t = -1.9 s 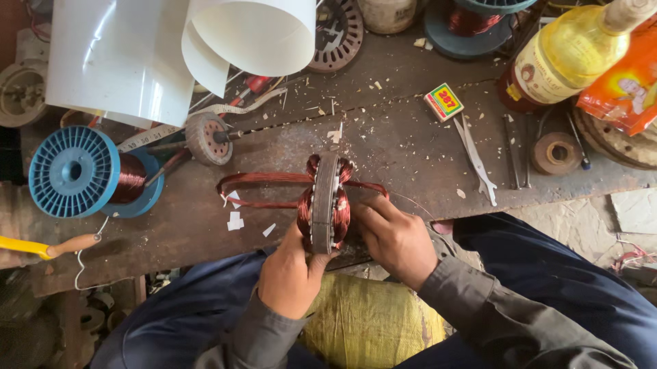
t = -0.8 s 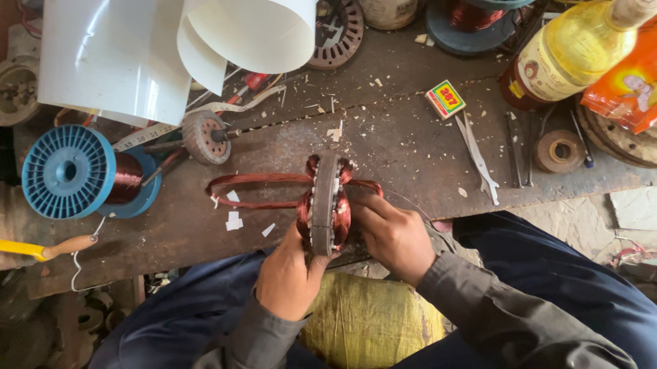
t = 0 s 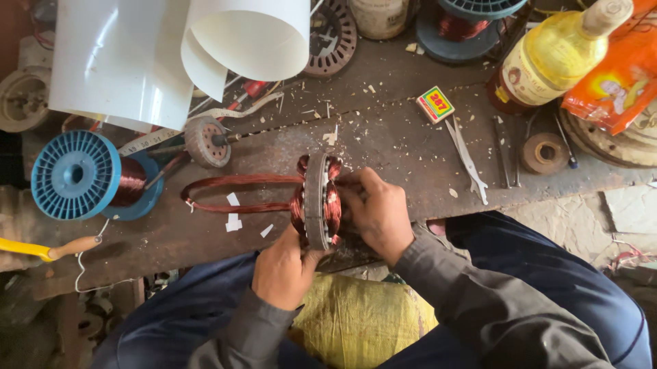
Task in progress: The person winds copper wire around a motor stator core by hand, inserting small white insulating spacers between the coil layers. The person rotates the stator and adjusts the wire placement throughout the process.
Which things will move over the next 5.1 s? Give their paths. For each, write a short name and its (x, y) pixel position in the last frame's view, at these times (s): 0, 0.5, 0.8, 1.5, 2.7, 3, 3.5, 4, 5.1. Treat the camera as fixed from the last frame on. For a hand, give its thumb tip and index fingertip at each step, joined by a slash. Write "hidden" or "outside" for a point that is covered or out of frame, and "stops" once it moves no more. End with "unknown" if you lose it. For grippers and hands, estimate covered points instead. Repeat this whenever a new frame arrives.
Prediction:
motor stator with copper windings: (316, 201) (323, 202) (322, 201) (325, 196) (334, 185) (334, 190) (333, 190) (339, 188) (329, 190)
copper wire coil loop: (246, 193) (245, 187) (241, 199) (224, 216) (234, 207) (243, 215) (237, 210) (246, 214) (252, 186)
left hand: (326, 246)/(314, 218) (319, 246)/(313, 216) (303, 245)/(303, 216) (274, 232)/(281, 213) (236, 239)/(236, 240) (233, 246)/(227, 251) (261, 240)/(251, 228) (245, 256)/(252, 261) (299, 187)/(302, 175)
right hand: (344, 189)/(346, 182) (349, 190)/(349, 185) (354, 195)/(353, 185) (339, 217)/(342, 199) (335, 218)/(310, 194) (333, 220)/(310, 196) (333, 222)/(309, 195) (339, 222)/(321, 196) (334, 191)/(340, 184)

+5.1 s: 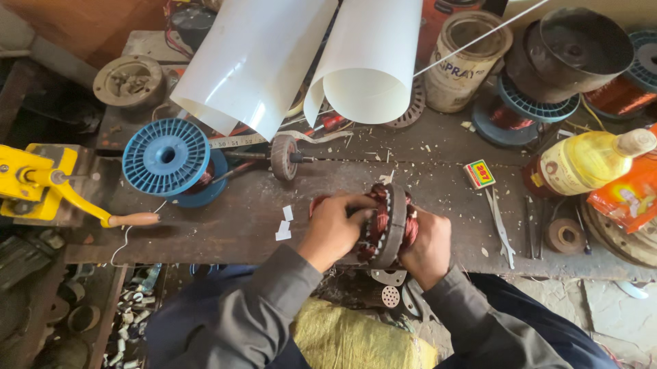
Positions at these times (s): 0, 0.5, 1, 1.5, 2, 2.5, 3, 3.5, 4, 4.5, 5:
motor stator with copper windings: (389, 224) (372, 230) (380, 228) (384, 216) (380, 208) (381, 208) (373, 209) (370, 210) (369, 206) (380, 213) (385, 216)
copper wire coil loop: (322, 204) (324, 211) (350, 218) (375, 224) (398, 230) (398, 231) (399, 225) (391, 223) (388, 222) (410, 217) (410, 213)
left hand: (367, 215)/(371, 206) (355, 222)/(360, 213) (369, 216)/(368, 203) (379, 229)/(376, 206) (375, 213)/(370, 198) (382, 215)/(376, 199) (379, 225)/(372, 199) (374, 225)/(368, 200) (373, 224)/(368, 187) (386, 220)/(392, 172) (391, 240)/(398, 178)
right hand: (391, 226)/(397, 221) (396, 226)/(396, 182) (409, 220)/(417, 213) (406, 223)/(411, 211) (404, 218)/(412, 215) (402, 211)/(412, 209) (400, 214)/(399, 207) (397, 215)/(400, 206) (399, 209)/(406, 205) (404, 217)/(405, 209) (403, 216)/(404, 210)

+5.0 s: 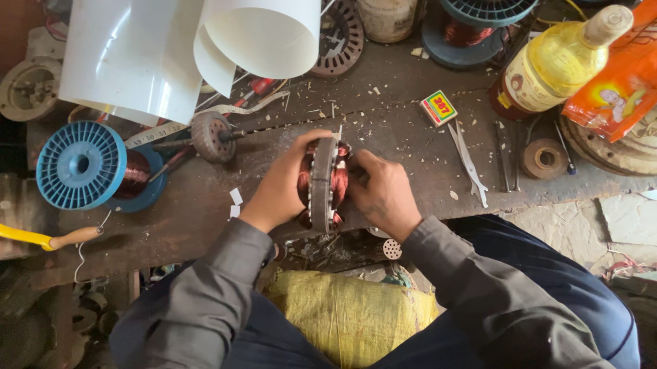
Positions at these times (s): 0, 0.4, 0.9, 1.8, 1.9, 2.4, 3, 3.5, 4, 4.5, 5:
motor stator with copper windings: (323, 183) (318, 187) (320, 194) (318, 197) (320, 197) (318, 195) (311, 192) (318, 200) (308, 199) (304, 203) (313, 205)
copper wire coil loop: (355, 172) (350, 166) (350, 170) (347, 180) (290, 173) (272, 179) (272, 175) (268, 176) (264, 176) (259, 174) (265, 172)
left hand: (338, 207)/(327, 137) (325, 181)/(317, 142) (326, 184)/(328, 146) (308, 180)/(299, 146) (300, 177)/(287, 160) (305, 209)/(316, 194) (304, 213)/(313, 193) (313, 219)/(319, 186) (304, 223)/(307, 188) (301, 222)/(302, 190) (298, 214)/(302, 199)
right hand: (352, 176)/(353, 169) (360, 170)/(365, 163) (351, 173)/(353, 164) (355, 221)/(348, 201) (358, 217)/(351, 204) (353, 206)/(346, 198) (365, 204)/(347, 193) (347, 206)/(351, 198) (339, 212)/(340, 200) (335, 215)/(336, 203) (348, 217)/(341, 205)

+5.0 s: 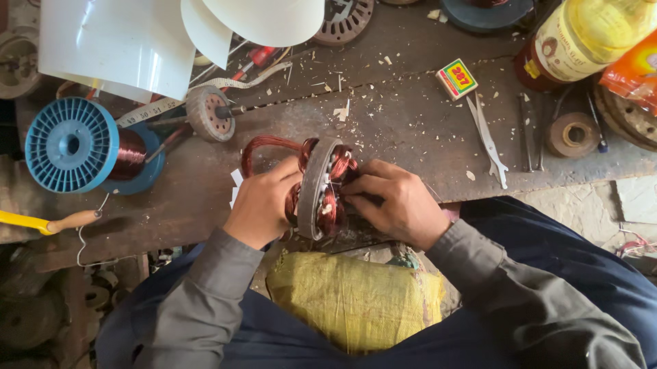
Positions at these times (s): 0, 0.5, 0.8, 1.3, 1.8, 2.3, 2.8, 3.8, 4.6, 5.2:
motor stator with copper windings: (319, 188) (322, 178) (343, 175) (355, 175) (342, 167) (333, 159) (350, 156) (346, 165) (346, 176) (326, 196)
copper wire coil loop: (267, 152) (264, 155) (273, 152) (280, 179) (311, 165) (309, 158) (320, 148) (324, 158) (321, 171) hidden
left hand: (303, 198)/(307, 181) (294, 208)/(299, 201) (281, 205)/(297, 184) (214, 167)/(238, 117) (323, 182)/(261, 114) (317, 175)/(264, 98) (316, 160)/(313, 147) (313, 176)/(309, 166) (316, 178)/(308, 170) (307, 189)/(309, 183)
right hand: (357, 201)/(349, 189) (358, 195)/(353, 187) (350, 204)/(333, 187) (356, 202)/(343, 169) (357, 198)/(344, 182) (341, 164)/(333, 150) (355, 165)/(361, 139) (338, 177)/(332, 159) (349, 194)/(353, 172) (352, 200)/(349, 175)

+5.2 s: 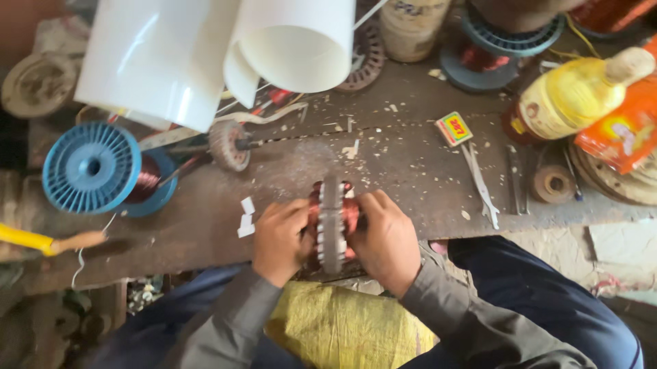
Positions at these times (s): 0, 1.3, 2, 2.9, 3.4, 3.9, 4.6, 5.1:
motor stator with copper windings: (332, 223) (333, 213) (320, 217) (325, 209) (321, 223) (321, 229) stops
left hand: (315, 216)/(317, 211) (331, 221)/(329, 199) (317, 224)/(318, 200) (314, 219)/(316, 203) (318, 220)/(322, 203) (322, 213)/(319, 188) (323, 217)/(320, 185) (329, 220)/(322, 190)
right hand: (355, 228)/(354, 205) (350, 214)/(356, 189) (347, 211)/(348, 197) (343, 208)/(351, 195) (345, 208)/(349, 198) (349, 221)/(348, 207) (347, 219)/(350, 209) (349, 213)/(357, 211)

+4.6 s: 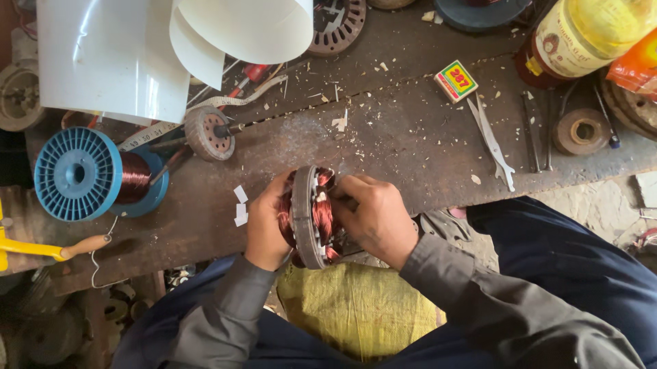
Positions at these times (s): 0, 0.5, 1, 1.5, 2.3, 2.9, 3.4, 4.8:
motor stator with copper windings: (308, 216) (311, 220) (309, 217) (308, 215) (308, 218) (324, 199) (334, 188) hidden
small white insulating spacer: (241, 209) (241, 209) (241, 209) (241, 209) (241, 209) (241, 209) (241, 209) (337, 194)
left hand: (313, 205)/(303, 171) (317, 208)/(306, 176) (316, 206)/(304, 174) (316, 211)/(304, 178) (317, 210)/(310, 168) (203, 212)/(194, 197) (224, 233)/(209, 206) (298, 231)/(301, 214)
right hand: (335, 206)/(337, 193) (338, 198)/(347, 194) (334, 201)/(340, 191) (334, 196)/(342, 200) (338, 196)/(336, 192) (337, 191)/(345, 180) (338, 185)/(344, 171) (354, 215)/(346, 183)

